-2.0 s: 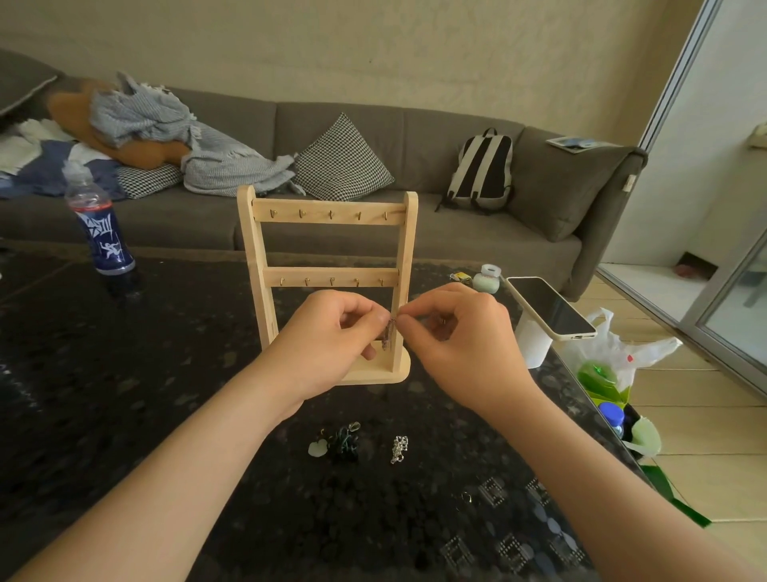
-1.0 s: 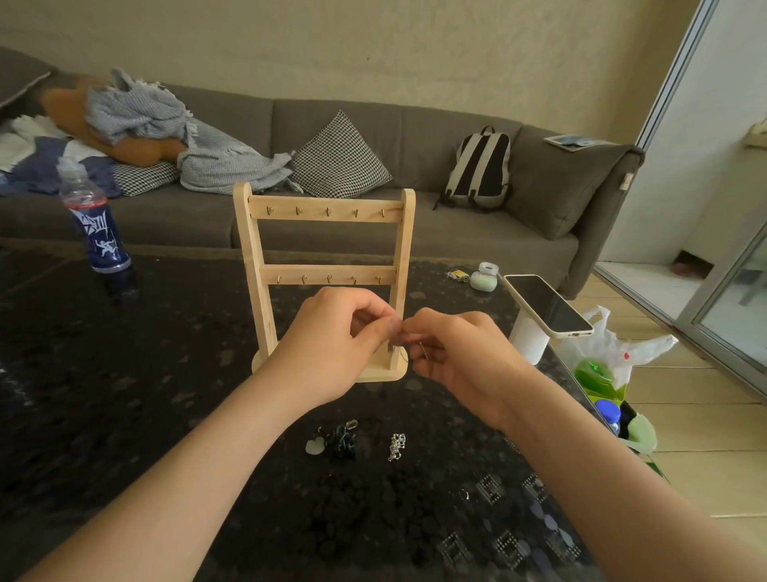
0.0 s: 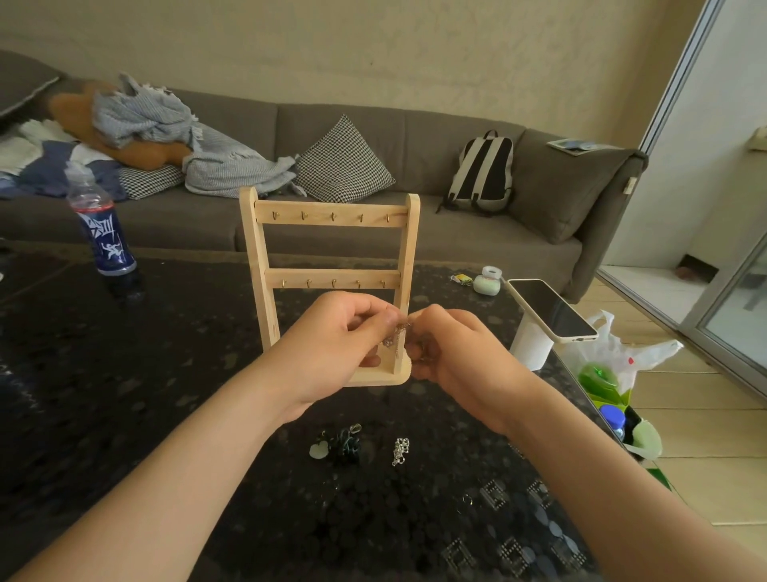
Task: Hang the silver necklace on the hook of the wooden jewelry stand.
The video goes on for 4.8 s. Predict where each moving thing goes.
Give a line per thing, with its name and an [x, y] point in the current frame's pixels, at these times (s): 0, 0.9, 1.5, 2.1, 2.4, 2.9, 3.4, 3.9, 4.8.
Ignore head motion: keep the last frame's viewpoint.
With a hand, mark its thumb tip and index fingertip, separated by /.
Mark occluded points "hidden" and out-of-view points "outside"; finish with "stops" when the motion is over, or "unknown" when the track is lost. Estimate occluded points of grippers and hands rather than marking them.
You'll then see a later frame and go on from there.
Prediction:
silver necklace: [395, 332] [395, 335] [397, 330] [402, 349] [398, 366] [396, 379] [398, 390] [404, 383] [392, 389]
left hand: [396, 316]/[412, 318] [393, 313]/[404, 332] [387, 311]/[400, 333] [398, 328]/[409, 331] [402, 359]/[403, 358] [395, 376]/[400, 379] [399, 376]/[405, 375] [404, 372]/[411, 372] [386, 368]/[395, 360]
right hand: [408, 320]/[389, 339] [405, 326]/[391, 343] [402, 329]/[392, 341] [404, 336]/[401, 348] [397, 356]/[405, 372] [402, 371]/[406, 383] [402, 374]/[402, 385] [404, 362]/[404, 378] [402, 368]/[397, 384]

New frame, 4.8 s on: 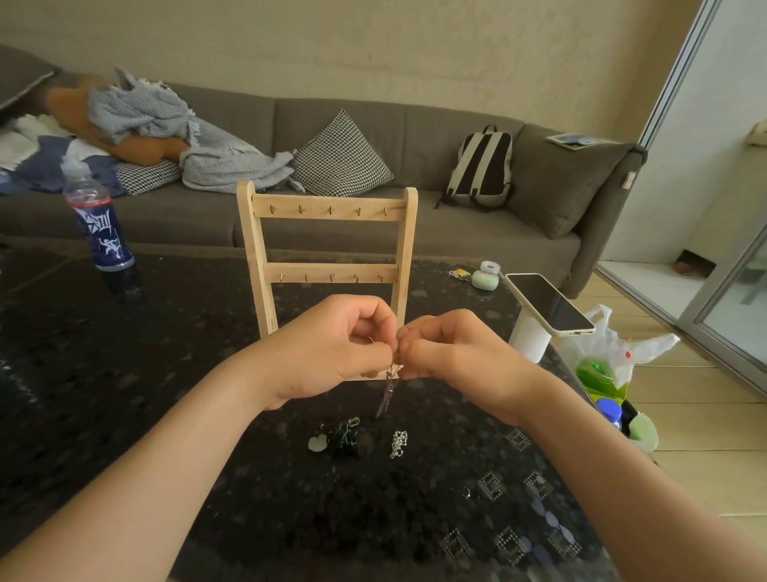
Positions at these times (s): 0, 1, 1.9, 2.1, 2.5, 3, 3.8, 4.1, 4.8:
silver necklace: [389, 382] [391, 383] [392, 351] [391, 354] [387, 355] [387, 359] [384, 361] [384, 360] [375, 349]
left hand: [384, 361]/[393, 352] [387, 357]/[379, 342] [376, 329]/[387, 329] [376, 332]/[389, 331] [374, 328]/[388, 328] [379, 330]/[386, 330] [380, 337]/[392, 335] [382, 336]/[394, 333] [378, 329]/[389, 325]
right hand: [400, 361]/[395, 377] [399, 347]/[404, 354] [396, 334]/[408, 315] [393, 334]/[404, 317] [403, 341]/[393, 341] [413, 347]/[392, 351] [389, 355]/[384, 369] [388, 353]/[385, 366] [386, 354]/[387, 345]

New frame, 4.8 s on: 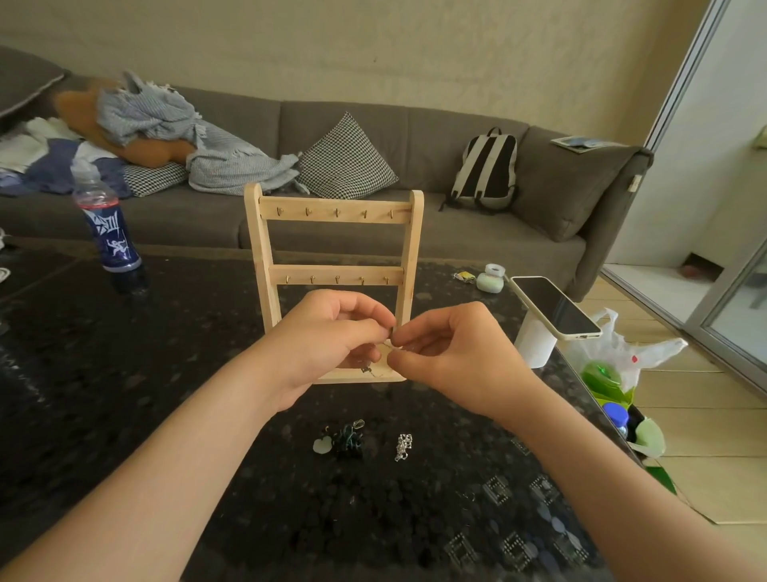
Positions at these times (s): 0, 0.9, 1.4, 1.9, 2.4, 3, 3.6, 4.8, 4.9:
silver necklace: [381, 352] [381, 350] [388, 373] [390, 374] [383, 387] [386, 389] [384, 374] [395, 350] [392, 352]
left hand: [384, 332]/[395, 327] [386, 331]/[396, 325] [391, 354]/[404, 340] [397, 348]/[398, 360] [392, 332]/[400, 352] [400, 365]/[399, 365] [390, 342]/[394, 349] [386, 328]/[392, 339] [384, 327]/[390, 336]
right hand: [392, 356]/[393, 348] [397, 346]/[394, 352] [402, 356]/[394, 361] [404, 358]/[395, 362] [402, 349]/[389, 366] [404, 350]/[398, 369] [396, 328]/[382, 358] [402, 341]/[398, 354] [398, 337]/[395, 351]

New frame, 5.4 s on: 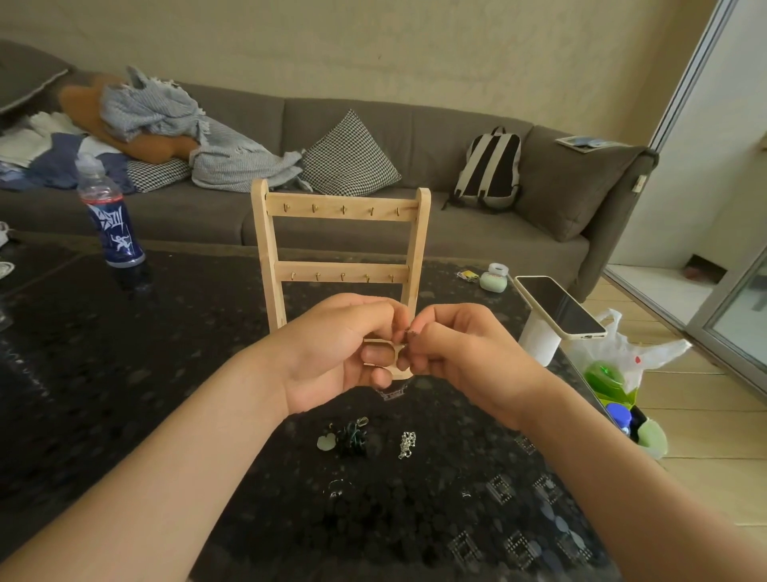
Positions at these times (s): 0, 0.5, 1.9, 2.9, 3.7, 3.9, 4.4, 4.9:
silver necklace: [400, 359] [400, 350] [400, 360] [396, 341] [403, 341] [403, 332] [409, 330] [409, 327]
left hand: [390, 336]/[407, 342] [396, 331]/[406, 330] [414, 334]/[418, 341] [394, 312]/[402, 328] [392, 322]/[398, 311] [388, 317]/[398, 306] [399, 331]/[404, 314] [400, 327]/[396, 313]
right hand: [414, 347]/[411, 354] [416, 330]/[409, 332] [416, 323]/[420, 316] [423, 318]/[443, 319] [431, 316]/[442, 312] [434, 320]/[449, 311] [436, 306]/[459, 293] [425, 303]/[449, 292]

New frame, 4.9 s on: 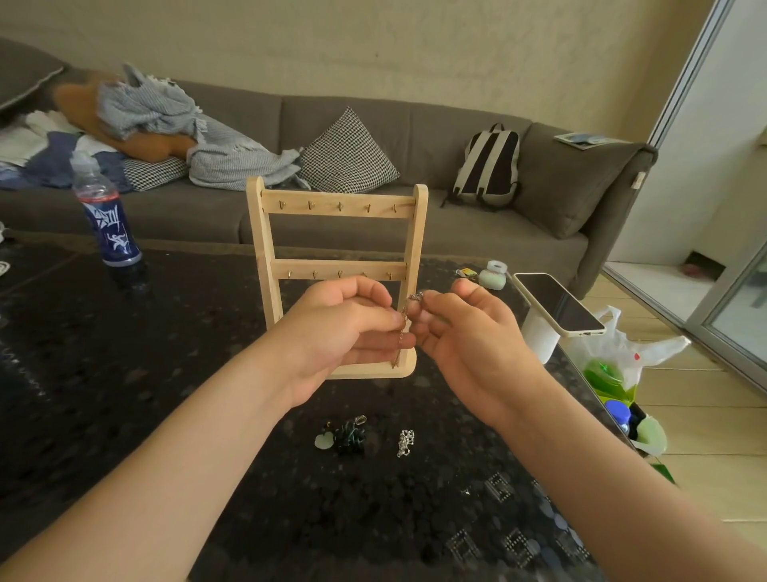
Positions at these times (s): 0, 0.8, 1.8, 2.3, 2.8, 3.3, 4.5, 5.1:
silver necklace: [406, 324] [399, 332] [387, 356] [386, 355] [387, 360] [388, 363] [400, 350] [401, 345]
left hand: [397, 324]/[394, 311] [392, 315]/[400, 321] [397, 307]/[405, 311] [391, 305]/[404, 314] [401, 308]/[407, 324] [393, 322]/[407, 326] [402, 318]/[411, 323] [400, 318]/[410, 314]
right hand: [422, 300]/[447, 289] [419, 301]/[438, 291] [417, 306]/[424, 296] [407, 312]/[398, 318] [407, 318]/[401, 323] [404, 327]/[397, 332] [418, 318]/[406, 313] [416, 319]/[413, 325]

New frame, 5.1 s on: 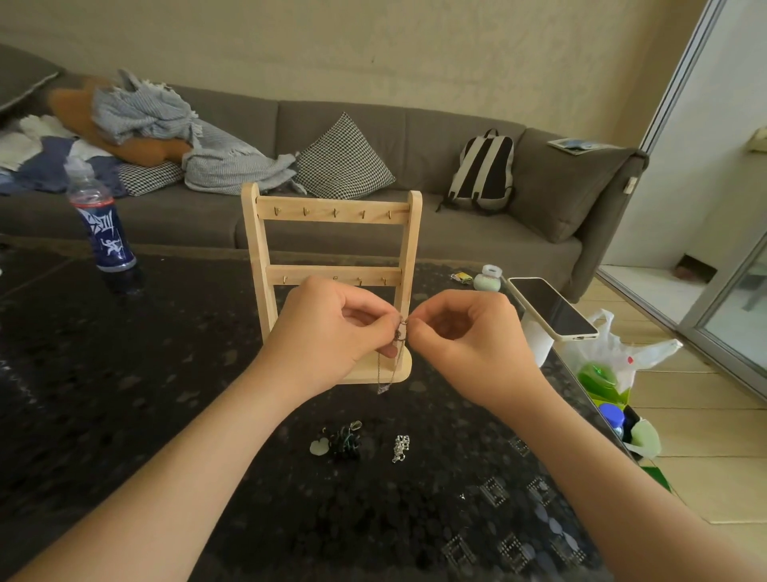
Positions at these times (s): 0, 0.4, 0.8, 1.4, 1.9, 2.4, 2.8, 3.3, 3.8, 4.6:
silver necklace: [395, 350] [398, 359] [391, 348] [401, 345] [400, 341] [402, 330] [384, 336] [378, 332] [382, 353] [389, 358]
left hand: [395, 324]/[405, 320] [395, 320]/[405, 318] [401, 319]/[412, 317] [407, 320]/[421, 307] [405, 324]/[419, 317] [401, 319]/[414, 316] [382, 294]/[401, 297] [376, 297]/[391, 291] [390, 307]/[398, 310] [399, 320]/[407, 320]
right hand: [410, 325]/[407, 330] [409, 326]/[406, 329] [415, 318]/[409, 320] [415, 320]/[413, 325] [414, 324]/[412, 327] [414, 319]/[412, 323] [420, 307]/[414, 317] [401, 334]/[403, 323] [400, 324]/[401, 337] [413, 314]/[403, 345]

